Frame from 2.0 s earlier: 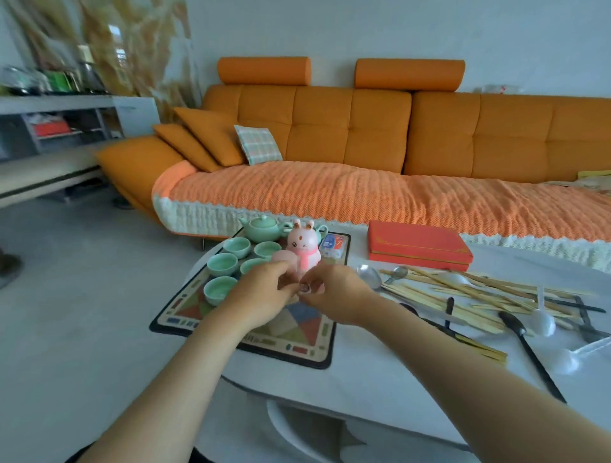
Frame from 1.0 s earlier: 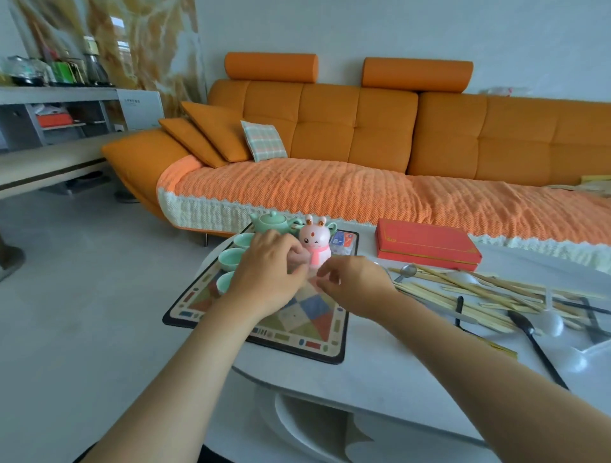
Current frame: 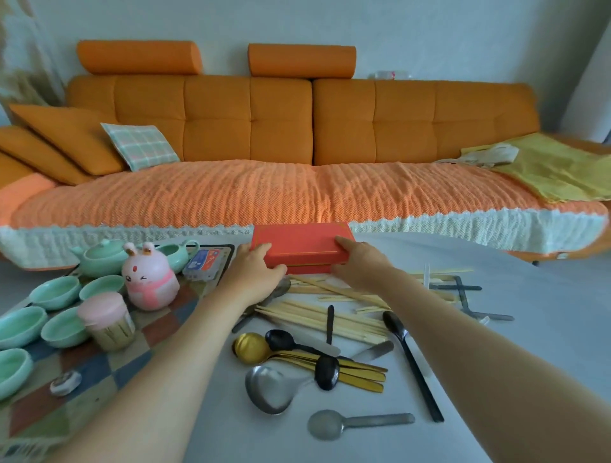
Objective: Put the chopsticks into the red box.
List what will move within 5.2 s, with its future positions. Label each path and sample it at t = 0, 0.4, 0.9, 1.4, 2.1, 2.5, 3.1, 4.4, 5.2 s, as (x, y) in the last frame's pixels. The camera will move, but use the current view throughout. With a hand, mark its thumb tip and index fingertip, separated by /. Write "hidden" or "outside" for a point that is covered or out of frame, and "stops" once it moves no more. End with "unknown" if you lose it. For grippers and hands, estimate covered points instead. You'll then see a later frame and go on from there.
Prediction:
red box lid: (304, 241) (311, 255) (301, 257) (302, 255) (310, 240) (403, 229) (415, 248) stops
red box with gold rim: (305, 265) (313, 280) (301, 284) (304, 284) (322, 270) (322, 270) (308, 257) (307, 269) (307, 269)
wooden chopsticks: hidden (436, 269) (436, 269) (436, 269) (436, 269) (436, 269) (436, 269) (407, 246) (294, 259)
left hand: (285, 262)/(270, 239) (283, 279)/(277, 259) (285, 284)/(270, 237) (284, 282)/(263, 231) (289, 255)/(293, 225) (342, 244)/(334, 198) (366, 272)/(362, 239) (381, 246)/(381, 226) (278, 257)/(285, 250)
right hand: (332, 264)/(336, 235) (348, 278)/(349, 253) (313, 295)/(295, 235) (302, 290)/(289, 239) (319, 261)/(308, 229) (414, 225)/(388, 215) (406, 264)/(394, 239) (402, 250)/(395, 250) (332, 256)/(319, 257)

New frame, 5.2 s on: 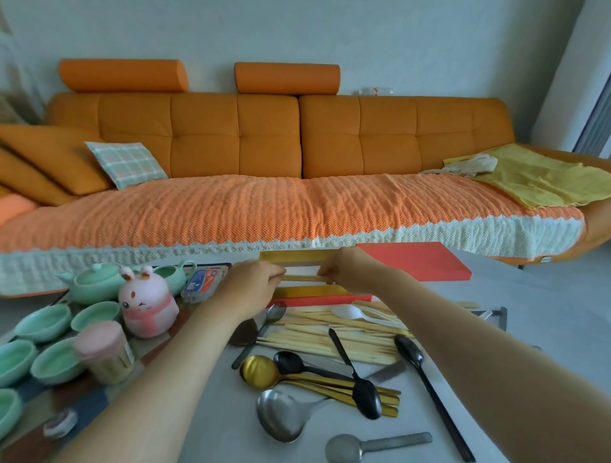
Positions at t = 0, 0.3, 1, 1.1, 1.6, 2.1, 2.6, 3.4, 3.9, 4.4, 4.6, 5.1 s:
wooden chopsticks: hidden hidden hidden hidden (333, 336) (331, 336) (315, 284) hidden hidden hidden hidden hidden
wooden chopsticks: hidden hidden hidden hidden hidden hidden hidden hidden (377, 322) (337, 289) (320, 271) hidden
left hand: (280, 275)/(286, 267) (287, 288)/(294, 276) (304, 308)/(312, 288) (300, 301)/(311, 280) (317, 338)/(330, 321) (319, 329)/(328, 327) (282, 282)/(291, 275) (315, 307)/(312, 273) (361, 317)/(367, 297) (310, 278)/(316, 275) (277, 271)/(284, 268) (307, 314)/(305, 293)
right hand: (334, 271)/(321, 273) (346, 272)/(329, 279) (360, 314)/(329, 293) (360, 315)/(330, 291) (353, 336)/(344, 326) (339, 329)/(340, 324) (362, 277)/(341, 276) (369, 285)/(353, 279) (393, 315)/(387, 316) (364, 292)/(353, 288) (371, 279)/(355, 271) (355, 286)/(332, 291)

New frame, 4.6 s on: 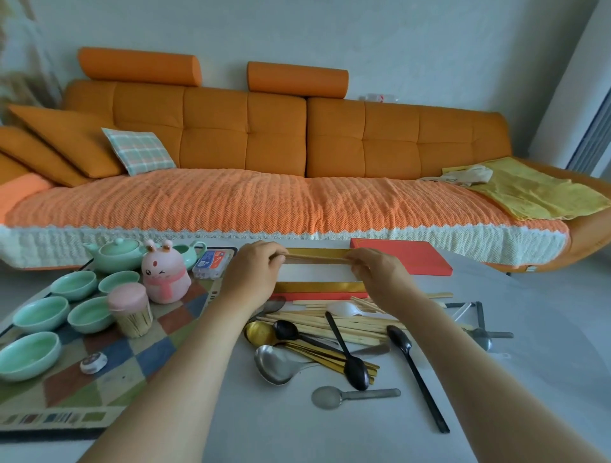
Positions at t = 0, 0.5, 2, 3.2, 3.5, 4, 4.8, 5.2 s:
wooden chopsticks: hidden (433, 296) (433, 296) (433, 296) (433, 296) (424, 293) (361, 299) (328, 272)
left hand: (280, 253)/(286, 251) (303, 292)/(303, 275) (301, 260)/(307, 260) (313, 283)/(315, 264) (324, 297)/(332, 295) (314, 301)/(325, 297) (331, 290)/(340, 279) (306, 263)/(314, 260)
right hand: (361, 265)/(348, 258) (347, 272)/(327, 276) (352, 275)/(343, 273) (356, 275)/(341, 273) (371, 294)/(357, 300) (358, 303)/(351, 302) (376, 293)/(367, 291) (354, 275)/(345, 270)

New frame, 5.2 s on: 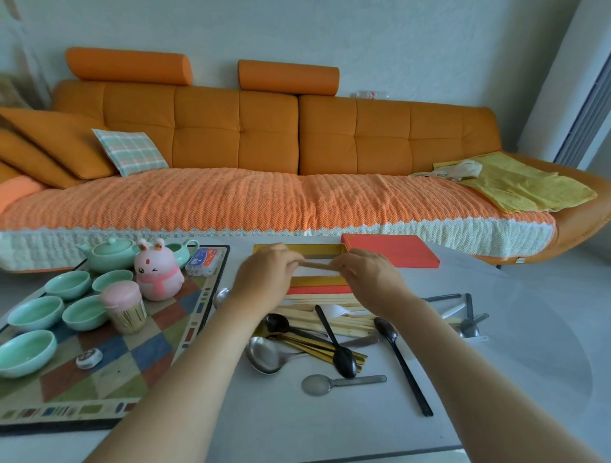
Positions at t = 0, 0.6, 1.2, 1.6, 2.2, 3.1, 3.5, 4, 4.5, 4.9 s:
wooden chopsticks: hidden hidden hidden (325, 301) (319, 303) (289, 270) (298, 273) (298, 273) hidden hidden
wooden chopsticks: hidden hidden hidden hidden hidden hidden hidden (328, 304) (312, 271) (301, 262)
left hand: (295, 258)/(303, 255) (291, 282)/(291, 268) (306, 285)/(315, 284) (305, 298)/(318, 289) (307, 295)/(313, 290) (289, 281)/(291, 266) (298, 273)/(304, 265) (313, 299)/(314, 294) (281, 261)/(289, 259) (274, 267)/(280, 253)
right hand: (342, 268)/(333, 264) (337, 265)/(321, 266) (344, 289)/(334, 293) (346, 296)/(339, 291) (345, 292)/(335, 294) (341, 264)/(318, 263) (338, 274)/(323, 268) (345, 299)/(340, 300) (348, 271)/(336, 268) (341, 259)/(325, 256)

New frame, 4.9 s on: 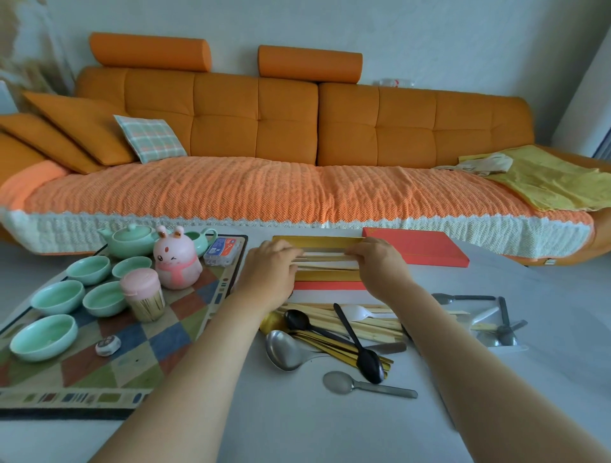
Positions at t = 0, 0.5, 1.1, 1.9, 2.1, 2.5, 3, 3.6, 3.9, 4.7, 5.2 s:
wooden chopsticks: hidden hidden (347, 308) (330, 254) (326, 263) (322, 266) (343, 266) hidden hidden hidden hidden
wooden chopsticks: hidden hidden hidden hidden hidden hidden hidden (353, 289) (338, 265) (325, 267) (348, 267)
left hand: (294, 260)/(301, 246) (312, 274)/(309, 254) (332, 297)/(334, 296) (293, 256)/(302, 247) (295, 266)/(302, 255) (304, 271)/(307, 260) (335, 283)/(342, 282) (348, 286)/(356, 283) (304, 253)/(312, 251) (313, 277)/(312, 257) (343, 283)/(350, 279)
right hand: (365, 254)/(347, 250) (353, 266)/(336, 265) (367, 298)/(361, 300) (373, 253)/(359, 250) (368, 257)/(350, 254) (352, 270)/(336, 267) (372, 286)/(357, 289) (359, 287)/(354, 289) (372, 266)/(360, 266) (354, 265)/(341, 270) (371, 282)/(360, 286)

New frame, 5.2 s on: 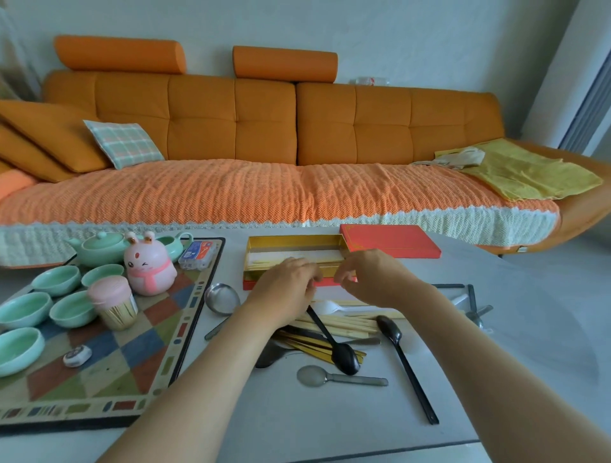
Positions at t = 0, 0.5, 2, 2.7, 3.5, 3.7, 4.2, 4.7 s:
wooden chopsticks: hidden (334, 301) (312, 265) (297, 264) hidden hidden hidden hidden
wooden chopsticks: hidden hidden hidden (343, 302) (326, 281) (311, 262) (295, 264) (302, 265)
left hand: (315, 280)/(322, 276) (322, 291)/(327, 281) (300, 267)/(306, 261) (341, 293)/(344, 284) (309, 271)/(321, 270) (277, 249)/(284, 249) (276, 277)/(281, 259) (285, 277)/(287, 250)
right hand: (343, 277)/(333, 282) (348, 296)/(345, 296) (338, 265)/(320, 265) (351, 303)/(350, 301) (337, 276)/(332, 279) (347, 264)/(335, 261) (328, 256)/(312, 257) (330, 271)/(314, 263)

